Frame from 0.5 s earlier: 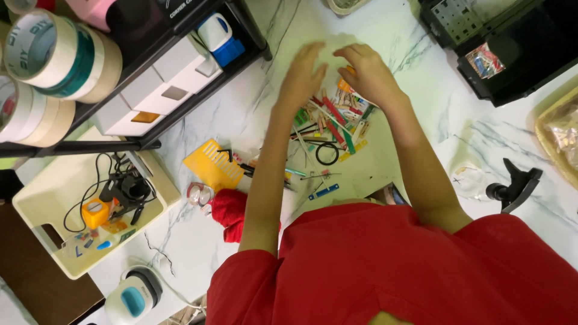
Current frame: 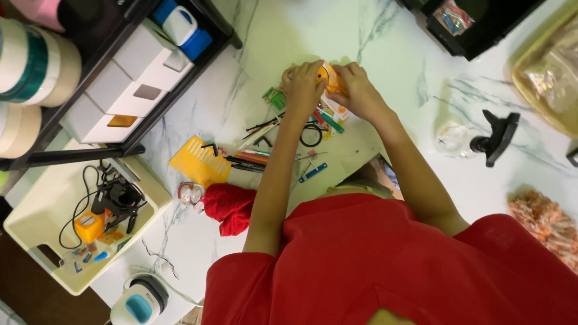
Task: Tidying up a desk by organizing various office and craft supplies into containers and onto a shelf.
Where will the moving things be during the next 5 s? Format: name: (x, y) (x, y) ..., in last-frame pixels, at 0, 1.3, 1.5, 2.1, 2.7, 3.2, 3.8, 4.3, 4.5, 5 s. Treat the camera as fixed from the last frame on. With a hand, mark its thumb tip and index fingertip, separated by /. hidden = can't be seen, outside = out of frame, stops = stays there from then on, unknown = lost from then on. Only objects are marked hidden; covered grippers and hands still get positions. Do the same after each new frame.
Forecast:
orange correction tape pack: (334, 85) (383, 91) stops
small wooden clothespin: hidden hidden hidden hidden (311, 104) (285, 126) (285, 127) (285, 133) (279, 133) (271, 144)
bunch of wooden and colored clothespins: (312, 95) (328, 79) (327, 79) (317, 84) stops
left hand: (325, 81)/(322, 61) (325, 99)/(333, 82) (329, 103)/(337, 85) (335, 106)/(335, 89) (315, 118)/(309, 102) (289, 127)/(283, 125) (282, 131)/(281, 124) (278, 130)/(278, 129) (270, 134)/(272, 133) (265, 147)/(265, 145)
right hand: (329, 97)/(333, 66) (357, 103)/(351, 92) (352, 103)/(352, 91) (349, 105)/(349, 91) (324, 112)/(315, 97) (290, 135)/(286, 124) (289, 136)/(288, 130) (284, 142)/(280, 133) (281, 139)/(277, 132) (278, 150)/(278, 144)

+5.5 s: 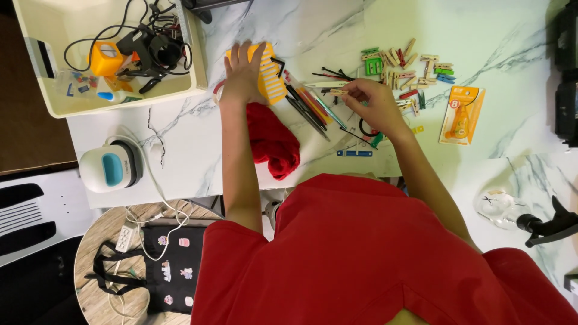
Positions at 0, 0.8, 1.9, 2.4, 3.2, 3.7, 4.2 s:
orange correction tape pack: (461, 116) (461, 116) (461, 116) (461, 116) (461, 116) (461, 116) (468, 86)
yellow slotted plastic divider: (259, 72) (334, 32) (300, 31) (336, 26) (355, 16) stops
small wooden clothespin: (338, 91) (362, 79) (384, 61) hidden hidden hidden hidden
left hand: (265, 106)/(262, 43) (325, 26)/(314, 14) (279, 45)/(257, 19) (334, 58)/(332, 20) (379, 69)/(390, 55) (391, 53)/(404, 23) (422, 76)/(438, 63)
right hand: (343, 97)/(345, 91) (368, 90)/(365, 84) (381, 83)/(384, 66) (392, 84)/(396, 68) (431, 90)/(439, 78) (417, 90)/(421, 81) (465, 100)/(484, 85)

